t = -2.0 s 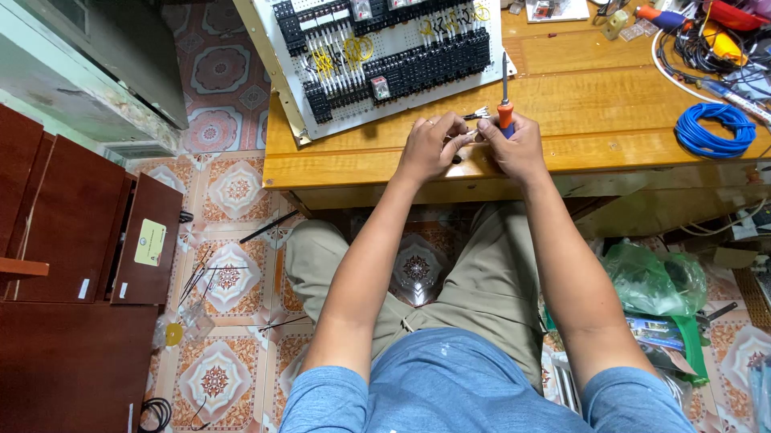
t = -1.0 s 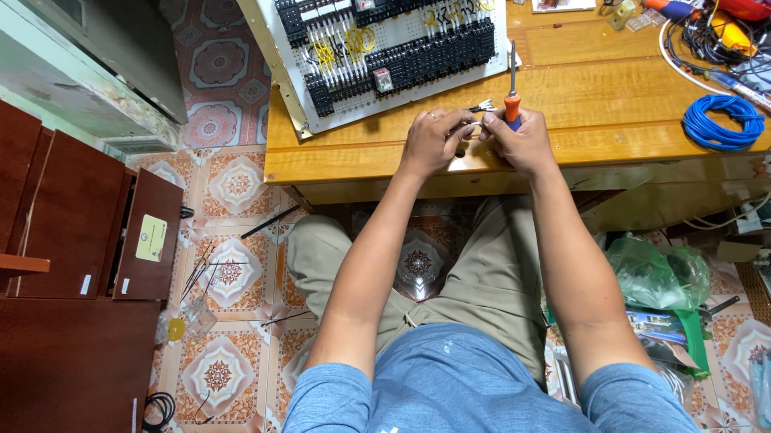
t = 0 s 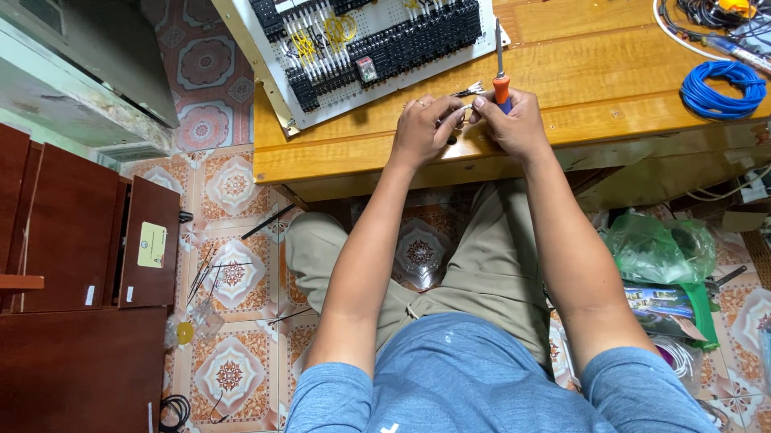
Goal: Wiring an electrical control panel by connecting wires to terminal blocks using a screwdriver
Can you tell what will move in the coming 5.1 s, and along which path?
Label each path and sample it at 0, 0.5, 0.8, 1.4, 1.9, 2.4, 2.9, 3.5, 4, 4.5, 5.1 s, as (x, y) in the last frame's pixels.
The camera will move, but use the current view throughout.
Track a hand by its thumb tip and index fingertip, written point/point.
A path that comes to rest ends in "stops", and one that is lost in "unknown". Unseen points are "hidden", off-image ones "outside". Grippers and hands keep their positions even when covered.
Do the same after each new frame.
orange and blue screwdriver: (501, 82) (499, 84) (480, 94) (498, 89) (497, 90) (499, 92) (498, 95) (497, 95) (495, 97) (494, 96) (479, 93)
short black wire with white ends: (465, 114) (467, 113) (457, 119) (364, 82) (283, 51) (285, 61) (287, 58) stops
left hand: (464, 113)/(462, 106) (462, 109)/(462, 106) (462, 108)/(458, 106) (389, 83)/(385, 81) (272, 53)/(268, 53) (274, 61)/(272, 62) (284, 61)/(281, 63) (280, 56)/(277, 59) (282, 59)/(282, 59) (280, 57)/(282, 57) (278, 59)/(287, 64)
right hand: (473, 98)/(476, 103) (469, 99)/(471, 103) (461, 118)/(464, 115) (476, 107)/(482, 108) (474, 108)/(481, 113) (478, 110)/(485, 114) (476, 111)/(484, 116) (475, 110)/(482, 117) (474, 111)/(481, 119) (474, 112)/(481, 118) (467, 114)/(477, 100)

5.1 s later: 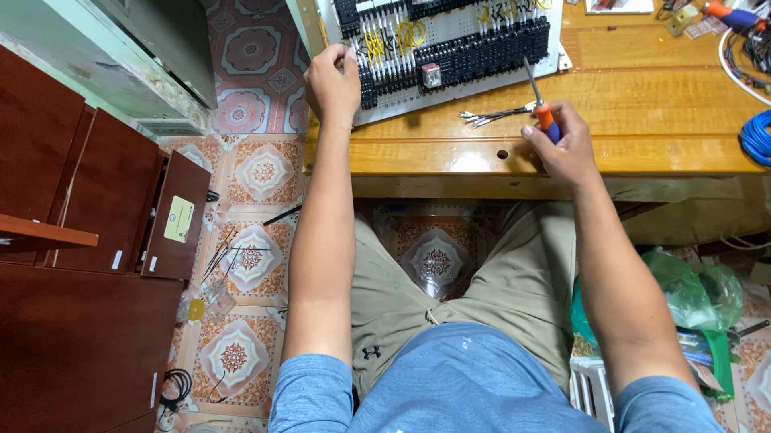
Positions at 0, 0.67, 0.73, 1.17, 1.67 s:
orange and blue screwdriver: (542, 109) (386, 45) (377, 39) (361, 27) (351, 29)
right hand: (526, 129)/(538, 117) (394, 44)/(397, 39) (386, 37)/(386, 37) (369, 26)/(371, 25) (359, 26)/(360, 25)

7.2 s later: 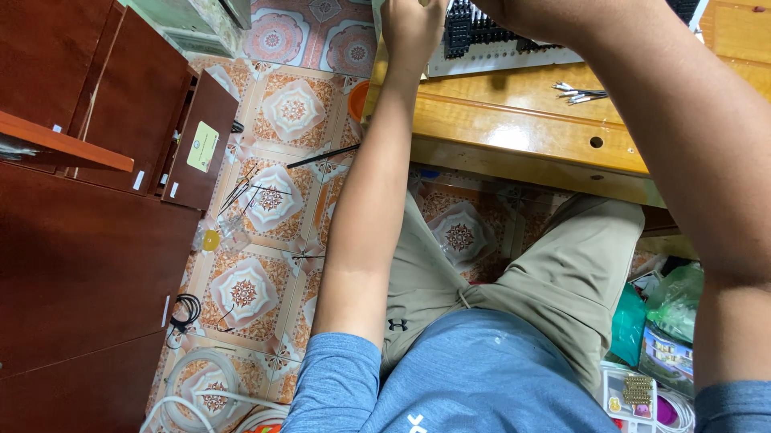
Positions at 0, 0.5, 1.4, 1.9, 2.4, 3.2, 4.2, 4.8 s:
orange and blue screwdriver: hidden hidden outside hidden hidden (660, 83) (653, 88) (650, 92)
left hand: outside/(422, 6) outside/(425, 12) outside outside/(446, 5) outside outside outside outside

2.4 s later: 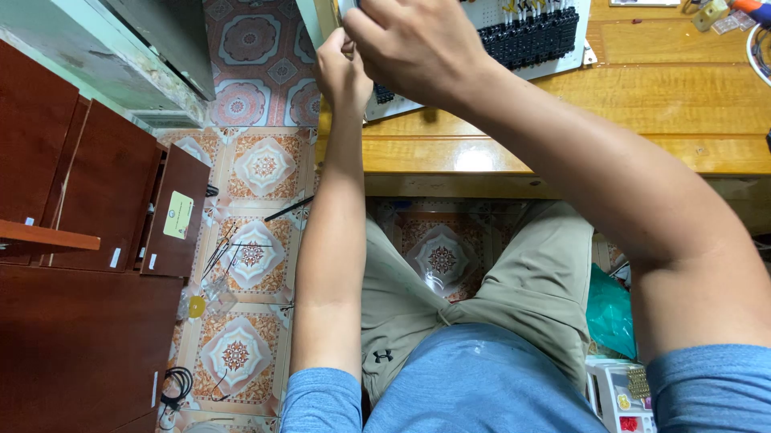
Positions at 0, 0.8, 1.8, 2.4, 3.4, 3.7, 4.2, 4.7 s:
orange and blue screwdriver: hidden (560, 94) (555, 98) (554, 102) (552, 104) (551, 104) (475, 106) (403, 78)
left hand: (359, 41)/(365, 49) (376, 49)/(368, 38) (371, 44)/(353, 37) (370, 41)/(355, 40) (373, 50)/(359, 42) (371, 52)/(362, 47) stops
right hand: (362, 29)/(374, 34) (594, 95)/(600, 102) (585, 99)/(593, 103) (582, 100)/(592, 104) (581, 101)/(590, 104) (579, 101)/(587, 103) (497, 109)/(505, 110) (410, 84)/(419, 76)

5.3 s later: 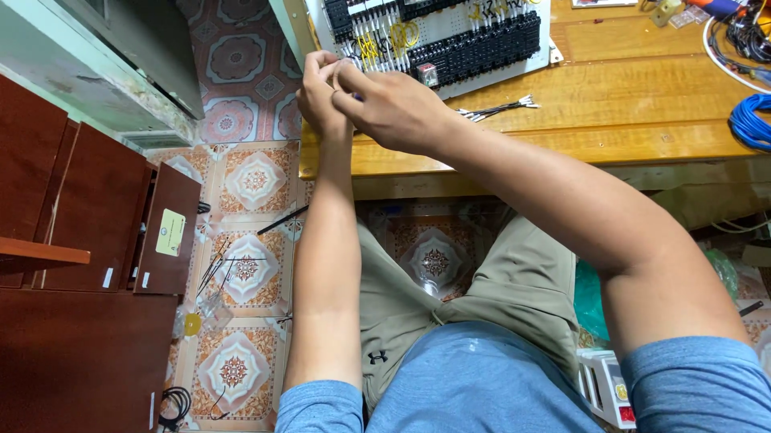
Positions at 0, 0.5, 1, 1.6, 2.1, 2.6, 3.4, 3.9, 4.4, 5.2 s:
orange and blue screwdriver: hidden hidden hidden hidden (355, 89) (355, 89) (435, 144) stops
left hand: (344, 65)/(337, 67) (334, 73)/(335, 66) (338, 67)/(335, 66) (333, 70)/(333, 65) (338, 68)/(334, 66) (343, 62)/(334, 62) (345, 61)/(333, 54) stops
right hand: (347, 111)/(348, 100) (355, 103)/(346, 93) (354, 106)/(343, 97) (362, 105)/(338, 95) (365, 99)/(345, 93) (370, 104)/(360, 99) (456, 143)/(460, 137) stops

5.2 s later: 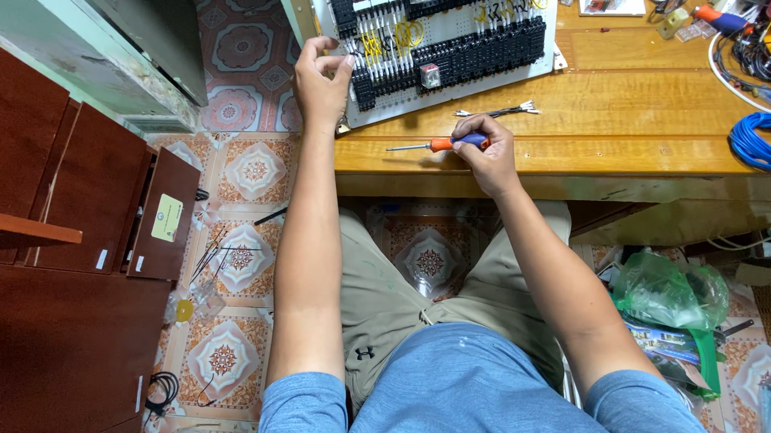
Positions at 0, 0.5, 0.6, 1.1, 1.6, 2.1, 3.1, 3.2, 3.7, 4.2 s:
orange and blue screwdriver: (438, 144) (433, 123) (427, 107) (379, 81) (369, 80) (358, 84) (368, 76) (363, 76) hidden hidden
right hand: (456, 144)/(461, 138) (454, 124)/(458, 120) (448, 109)/(451, 106) (391, 84)/(392, 78) (379, 99)/(376, 91) (360, 100)/(345, 67) (356, 95)/(351, 62) (367, 93)/(350, 67) (352, 89)/(361, 72) (354, 82)/(362, 68)

